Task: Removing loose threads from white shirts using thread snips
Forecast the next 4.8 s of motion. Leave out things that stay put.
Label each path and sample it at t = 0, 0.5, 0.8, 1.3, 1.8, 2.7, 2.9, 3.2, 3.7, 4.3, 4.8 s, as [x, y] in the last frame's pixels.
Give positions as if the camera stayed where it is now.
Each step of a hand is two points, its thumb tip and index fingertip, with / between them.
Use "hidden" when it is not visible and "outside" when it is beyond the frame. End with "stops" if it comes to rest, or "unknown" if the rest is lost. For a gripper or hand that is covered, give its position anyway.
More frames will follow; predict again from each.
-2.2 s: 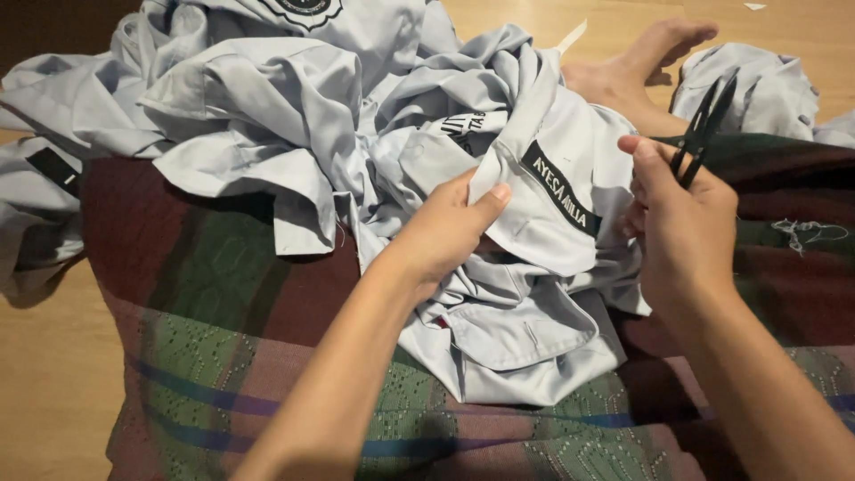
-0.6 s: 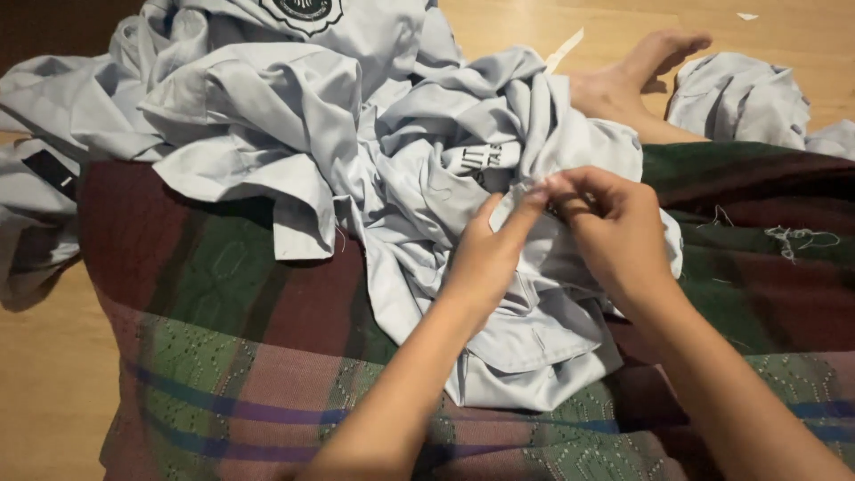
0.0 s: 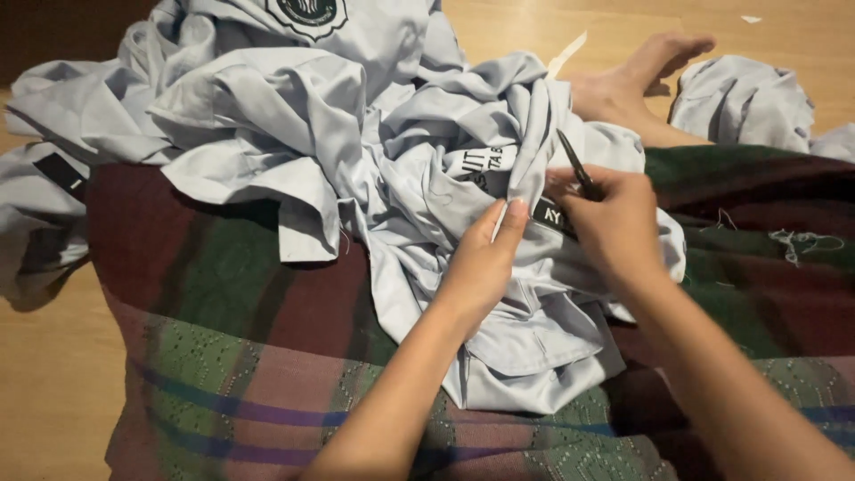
black thread snips: [578, 168] [683, 187] [616, 190] [681, 202] [686, 203] [678, 199] [656, 205] [735, 223] [691, 199] [671, 206] [701, 216]
left hand: [519, 200]/[523, 200] [517, 198]/[527, 200] [521, 201]/[533, 208] [517, 203]/[529, 212] [501, 205]/[514, 207] [546, 211]/[538, 209] [530, 208]/[528, 220] [515, 201]/[496, 223] [521, 212]/[508, 217] [520, 216]/[516, 208] [512, 213]/[509, 199]
right hand: [544, 184]/[555, 167] [635, 173]/[634, 205] [561, 208]/[574, 201] [636, 186]/[619, 210] [646, 182]/[625, 212] [622, 187]/[633, 168] [606, 200]/[616, 206] [701, 198]/[685, 222] [658, 200]/[661, 223] [625, 195]/[643, 204] [669, 183]/[667, 222]

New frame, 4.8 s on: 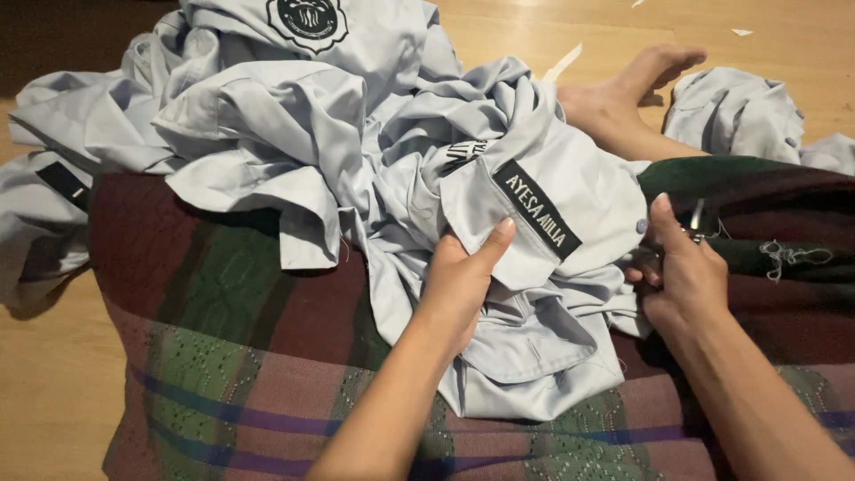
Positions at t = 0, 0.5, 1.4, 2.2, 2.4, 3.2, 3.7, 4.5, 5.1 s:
black thread snips: [695, 227] [673, 225] [736, 229] [667, 219] [639, 231] [713, 235] [661, 225] [673, 201] [735, 211]
white shirt with black name tag: [510, 243] [512, 240] [502, 244] [499, 244] [499, 243] [501, 242] [500, 243] [518, 230] [519, 227]
left hand: [510, 224]/[507, 210] [467, 203]/[437, 176] [504, 152]/[502, 199] [492, 146]/[480, 203] [486, 138]/[480, 196] [487, 143]/[474, 202] [486, 147]/[471, 204] [383, 77]/[396, 74] [461, 89]/[413, 48]
right hand: [663, 196]/[662, 234] [640, 196]/[625, 226] [714, 192]/[688, 236] [600, 238]/[612, 215] [576, 250]/[593, 222] [677, 205]/[660, 234] [611, 227]/[614, 206] [641, 213]/[645, 205] [692, 216]/[698, 223]

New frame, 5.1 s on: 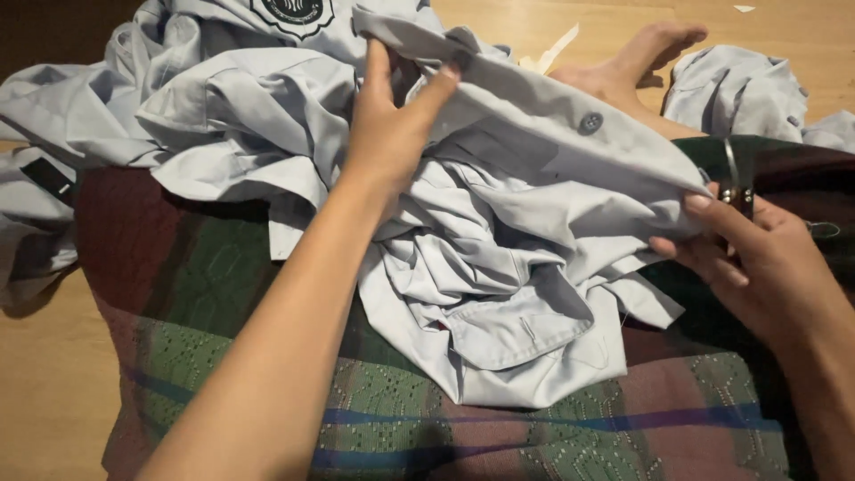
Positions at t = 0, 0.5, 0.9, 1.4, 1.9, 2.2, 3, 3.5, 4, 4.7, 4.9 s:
black thread snips: [736, 191] [791, 206] [734, 215] [725, 217] hidden hidden [717, 213] [694, 206] [761, 233] [647, 181] [567, 122]
white shirt with black name tag: [514, 214] [514, 223] [513, 221] [503, 223] [501, 216] [531, 217] [518, 220] [520, 220] [532, 200] [443, 190] [442, 193]
left hand: [450, 71]/[401, 30] [480, 132]/[381, 66] [482, 156]/[370, 68] [668, 272]/[627, 280] [517, 147]/[533, 157] [565, 206]/[553, 184] [585, 283]/[554, 192] [572, 200]/[563, 252] [528, 146]/[531, 140] [397, 171]/[385, 113] [395, 181]/[386, 120]
right hand: [692, 198]/[699, 205] [750, 176]/[721, 189] [680, 233]/[693, 221] [691, 223]/[681, 217] [644, 244]/[646, 250] [802, 230]/[820, 228] [660, 209]/[670, 207] [653, 227]/[719, 155] [737, 198]/[749, 240] [597, 172]/[590, 160] [505, 142]/[518, 126]

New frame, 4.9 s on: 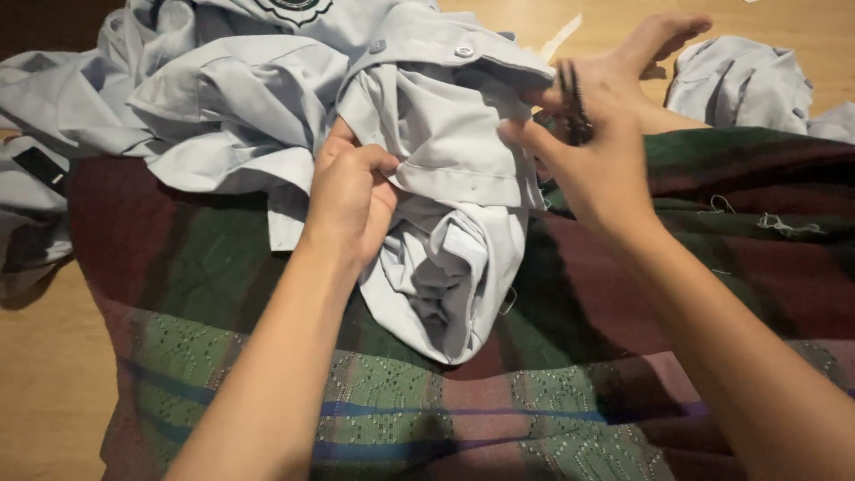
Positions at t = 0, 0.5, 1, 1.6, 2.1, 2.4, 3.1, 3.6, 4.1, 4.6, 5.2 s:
black thread snips: [573, 107] [637, 181] [675, 189] [591, 184] [570, 266] [557, 315] [691, 187] [749, 327] [784, 231] [746, 207] [738, 202]
white shirt with black name tag: [444, 180] [430, 182] [437, 180] [445, 187] [470, 204] [443, 194] [516, 162] [567, 217] [561, 227] [570, 229] [561, 227]
left hand: [396, 168]/[386, 105] [350, 161]/[327, 100] [346, 167]/[321, 113] [367, 129]/[331, 125] [407, 115]/[397, 122] [342, 126]/[368, 139] [348, 170]/[348, 169] [562, 270]/[573, 203] [615, 257]/[653, 243] [605, 243]/[601, 214] [599, 276]/[544, 285]
right hand: [509, 128]/[522, 112] [610, 148]/[600, 182] [630, 174]/[627, 176] [542, 198]/[556, 205] [545, 200]/[543, 250] [485, 248]/[488, 277] [655, 202]/[650, 198] [697, 364]/[692, 357] [702, 242]/[713, 215] [680, 217]/[680, 227] [692, 206]/[696, 198]

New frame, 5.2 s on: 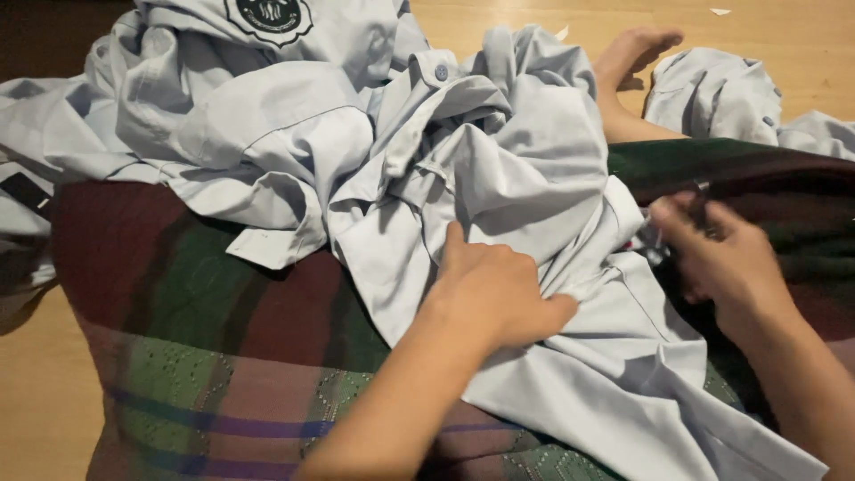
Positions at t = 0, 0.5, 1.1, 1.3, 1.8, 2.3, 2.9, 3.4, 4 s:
black thread snips: [700, 211] [742, 219] [741, 208] [741, 205] [567, 208] [668, 154] [631, 198] [568, 216] [538, 233]
white shirt with black name tag: [534, 240] [527, 245] [502, 221] [508, 223] [486, 220] [489, 223] [490, 223] [493, 223] [487, 227]
left hand: [568, 288]/[519, 298] [555, 206]/[553, 196] [356, 207]/[364, 217] [348, 215]/[359, 222] [353, 217]/[359, 227] [460, 253]/[448, 181] [540, 226]/[561, 217] [504, 187]/[505, 183] [486, 167]/[487, 159]
right hand: [658, 216]/[663, 208] [656, 214]/[670, 199] [808, 202]/[807, 209] [686, 177]/[685, 186] [531, 203]/[523, 197] [596, 152]/[593, 170] [573, 183]/[567, 195] [542, 221]/[542, 207] [508, 226]/[511, 208]

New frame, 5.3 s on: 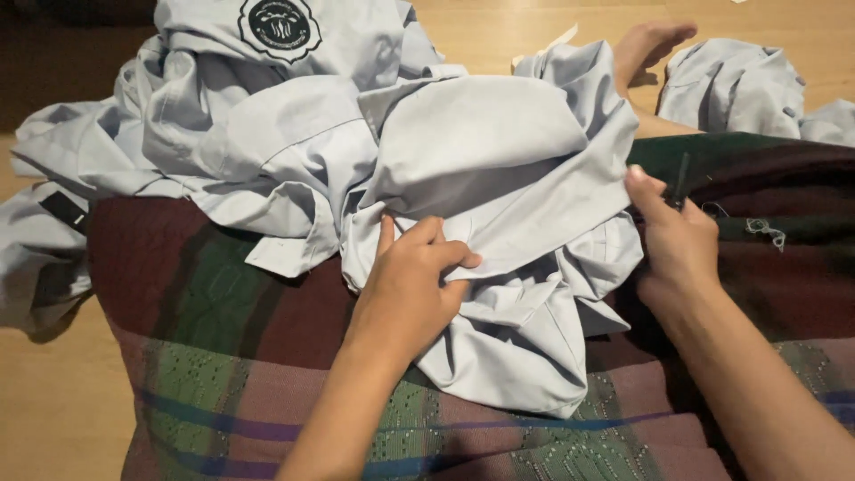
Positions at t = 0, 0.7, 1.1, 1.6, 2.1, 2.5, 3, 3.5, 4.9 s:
black thread snips: [679, 187] [644, 198] [732, 195] [696, 213] [670, 211] [623, 191] [727, 200] [673, 196] [575, 169]
left hand: [455, 274]/[476, 263] [416, 267]/[432, 258] [454, 260]/[441, 260] [618, 211]/[638, 187] [573, 155]/[569, 170] [572, 154]/[566, 172] [467, 136]/[493, 159] [526, 181]/[570, 233] [391, 184]/[406, 182]
right hand: [625, 177]/[634, 176] [614, 191]/[616, 191] [693, 169]/[679, 192] [647, 198]/[630, 217] [637, 208]/[641, 183] [593, 195]/[602, 155] [677, 174]/[686, 162] [610, 202]/[621, 198] [577, 114]/[587, 147]

